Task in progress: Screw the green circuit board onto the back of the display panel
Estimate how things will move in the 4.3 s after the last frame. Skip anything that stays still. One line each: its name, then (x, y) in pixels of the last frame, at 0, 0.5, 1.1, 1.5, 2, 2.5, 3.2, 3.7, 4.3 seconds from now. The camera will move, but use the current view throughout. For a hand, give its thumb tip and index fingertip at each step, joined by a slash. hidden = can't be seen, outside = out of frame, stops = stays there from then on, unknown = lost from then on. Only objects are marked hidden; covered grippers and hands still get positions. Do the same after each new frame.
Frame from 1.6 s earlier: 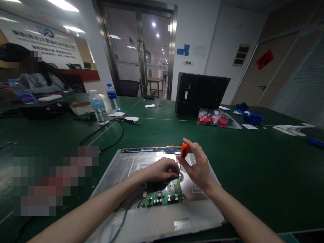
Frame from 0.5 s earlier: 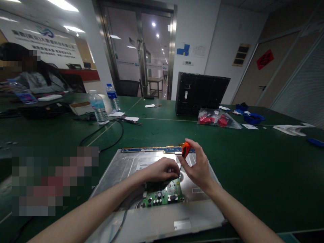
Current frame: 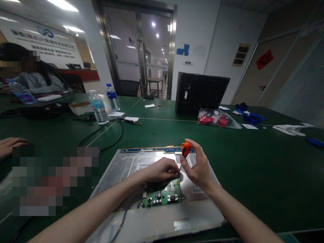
left hand: (178, 177)/(179, 179) (177, 177)/(179, 178) (179, 177)/(180, 180) (178, 177)/(178, 180) (177, 177)/(178, 179) (177, 177)/(180, 179) (177, 177)/(179, 179) (177, 176)/(179, 175) (156, 161)/(152, 161)

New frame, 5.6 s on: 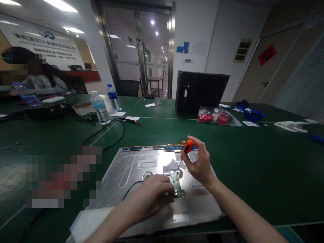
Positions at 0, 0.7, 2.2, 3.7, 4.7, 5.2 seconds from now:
orange and black screwdriver: (186, 150) (185, 151) (188, 162) (190, 171) stops
left hand: (170, 198)/(173, 204) (177, 193)/(180, 198) (172, 214)/(182, 203) (175, 211)/(182, 202) (175, 210)/(182, 198) (174, 211)/(182, 199)
right hand: (184, 151)/(187, 139) (183, 152)/(187, 140) (183, 160)/(188, 150) (185, 167)/(185, 158) (181, 171)/(183, 158) (186, 173)/(183, 159)

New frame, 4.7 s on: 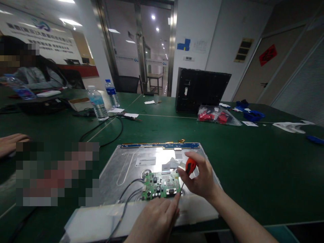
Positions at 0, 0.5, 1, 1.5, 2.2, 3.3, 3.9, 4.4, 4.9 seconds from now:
right hand: (182, 169)/(184, 156) (187, 172)/(184, 157) (183, 170)/(183, 157) (185, 170)/(184, 157) (185, 171)/(183, 158) (189, 174)/(184, 155) (186, 172)/(184, 156) (184, 170)/(184, 158) (188, 173)/(185, 155)

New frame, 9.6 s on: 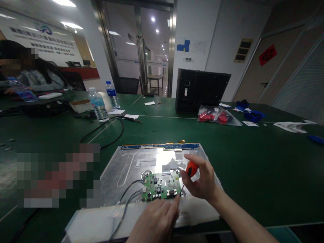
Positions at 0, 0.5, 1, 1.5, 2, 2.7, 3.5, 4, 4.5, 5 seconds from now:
right hand: (185, 170)/(184, 159) (190, 175)/(185, 157) (186, 171)/(184, 159) (190, 173)/(185, 157) (188, 175)/(184, 159) (186, 173)/(183, 159) (190, 176)/(183, 157) (185, 170)/(183, 158) (188, 174)/(183, 157) (190, 176)/(184, 157)

